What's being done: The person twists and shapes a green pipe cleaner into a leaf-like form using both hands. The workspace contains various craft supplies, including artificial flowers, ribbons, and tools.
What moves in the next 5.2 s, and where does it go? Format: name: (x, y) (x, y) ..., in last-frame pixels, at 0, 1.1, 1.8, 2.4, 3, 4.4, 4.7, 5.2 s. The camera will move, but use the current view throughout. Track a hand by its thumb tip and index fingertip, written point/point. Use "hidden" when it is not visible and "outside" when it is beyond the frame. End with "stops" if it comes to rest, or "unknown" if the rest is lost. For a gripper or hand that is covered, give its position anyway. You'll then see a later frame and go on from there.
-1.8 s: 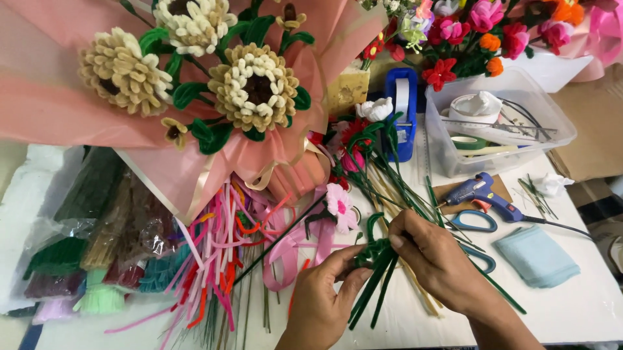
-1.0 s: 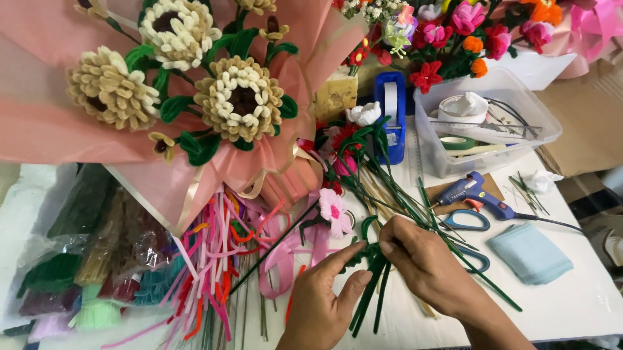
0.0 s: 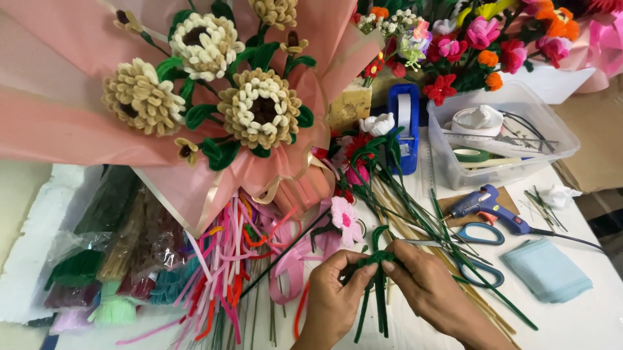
green pipe cleaner leaf: (374, 263) (370, 262) (374, 271) (374, 271) (366, 263) (370, 255) (369, 254) (376, 290)
left hand: (372, 264)/(371, 265) (364, 250)/(367, 247) (367, 251)/(385, 245) (370, 257)/(368, 262) (365, 252)/(367, 244) (371, 262)/(385, 250) (374, 266)/(385, 266) (397, 301)/(381, 310)
right hand: (383, 262)/(401, 274) (375, 266)/(387, 280) (384, 264)/(382, 272) (383, 260)/(388, 284) (373, 264)/(382, 282) (373, 269)/(382, 290) (373, 270)/(360, 273) (397, 275)/(390, 275)

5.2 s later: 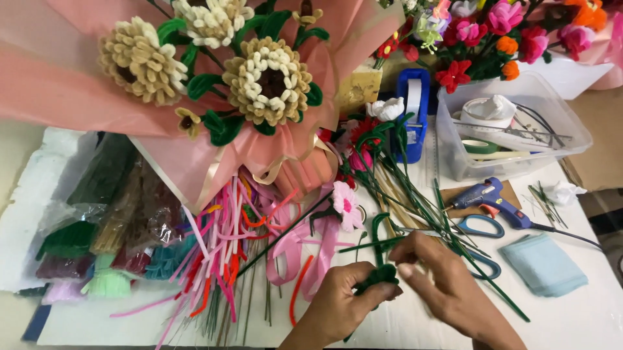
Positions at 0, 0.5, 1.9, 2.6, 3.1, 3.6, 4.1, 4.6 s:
green pipe cleaner leaf: (378, 278) (380, 276) (390, 311) (379, 324) (380, 314) (381, 276) (374, 270) (381, 259)
left hand: (397, 290)/(381, 297) (386, 276)/(383, 282) (408, 314)/(403, 317) (403, 339)/(386, 348) (396, 324)/(390, 327) (388, 279)/(392, 271) (378, 262)/(381, 268) (375, 259)/(376, 236)
right hand: (400, 264)/(393, 264) (401, 268)/(391, 273) (408, 317)/(414, 299) (409, 327)/(419, 328) (405, 330)/(415, 323) (403, 266)/(394, 257) (389, 258)/(390, 269) (394, 246)/(397, 253)

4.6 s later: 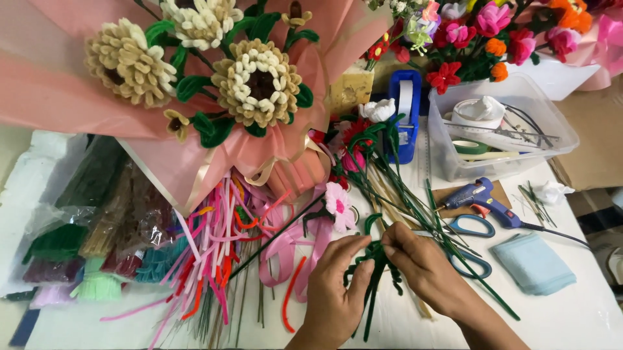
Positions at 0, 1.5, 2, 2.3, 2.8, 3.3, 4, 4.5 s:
green pipe cleaner leaf: (374, 261) (351, 261) (352, 256) (351, 255) (355, 247) (360, 244) (369, 246) (377, 249)
left hand: (367, 261)/(368, 237) (343, 239)/(352, 238) (336, 234)/(348, 236) (336, 237)/(344, 236) (362, 257)/(366, 255) (365, 256)/(355, 264) (364, 263)/(370, 264) (377, 267)/(385, 255)
right hand: (386, 247)/(390, 254) (369, 266)/(370, 283) (371, 259)/(374, 270) (361, 269)/(366, 292) (371, 262)/(375, 285) (370, 262)/(375, 285) (373, 264)/(376, 285) (388, 267)/(398, 286)

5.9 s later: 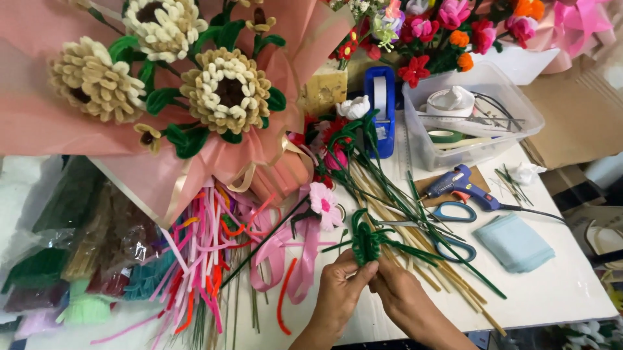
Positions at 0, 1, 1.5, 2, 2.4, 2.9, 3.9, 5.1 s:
green pipe cleaner leaf: (365, 245) (373, 283) (373, 282) (358, 300) (352, 317) (358, 305) (369, 280) (363, 273)
left hand: (375, 264)/(378, 274) (377, 301)/(384, 305) (372, 303)/(383, 315) (368, 307)/(360, 326) (370, 325)/(373, 335) (375, 323)/(371, 330) (368, 289)/(375, 297) (351, 287)/(364, 291)
right hand: (371, 270)/(370, 278) (380, 259)/(399, 270) (384, 259)/(380, 269) (347, 305)/(372, 287) (359, 330)/(373, 308) (365, 324)/(375, 313) (365, 262)/(358, 249) (367, 251)/(370, 260)

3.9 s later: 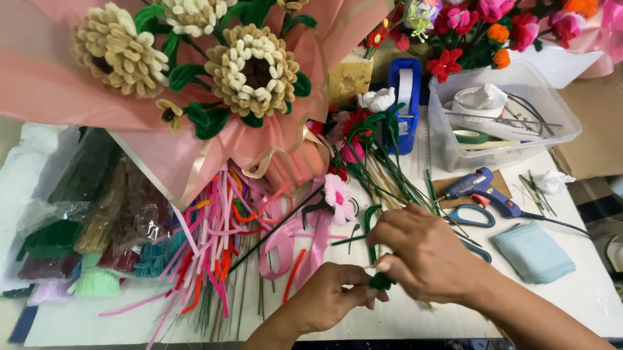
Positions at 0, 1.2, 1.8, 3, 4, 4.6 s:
green pipe cleaner leaf: (381, 281) (373, 272) (347, 242) (380, 253) (383, 252) (377, 259)
left hand: (377, 289)/(384, 298) (360, 285)/(373, 291) (354, 264)/(364, 259) (359, 254)/(358, 236) (358, 253)/(368, 249) (358, 252)/(347, 246)
right hand: (381, 263)/(372, 248) (380, 251)/(382, 260) (368, 269)/(358, 258) (400, 274)/(401, 287) stops

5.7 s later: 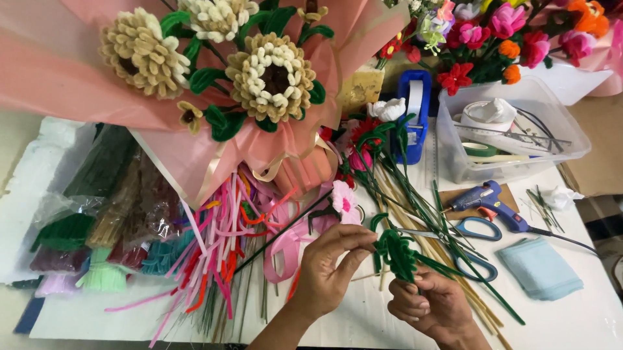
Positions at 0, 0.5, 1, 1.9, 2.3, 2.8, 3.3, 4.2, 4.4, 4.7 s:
green pipe cleaner leaf: (397, 255) (388, 263) (394, 259) (388, 260) (382, 263) (385, 264) (384, 265) (403, 262) stops
left hand: (366, 249)/(376, 237) (367, 250)/(366, 249) (382, 243)/(383, 240) (371, 246)/(370, 241) (369, 252)/(365, 256) (370, 247)/(369, 250) (371, 246)/(369, 249) (392, 260)/(387, 254) (391, 257)/(387, 253) (389, 255)/(385, 234)
right hand: (413, 278)/(416, 294) (404, 284)/(407, 296) (405, 284)/(405, 293) (406, 284)/(408, 293) (401, 282)/(403, 291) (404, 284)/(408, 293) (403, 282)/(407, 292) (417, 282)/(419, 292) stops

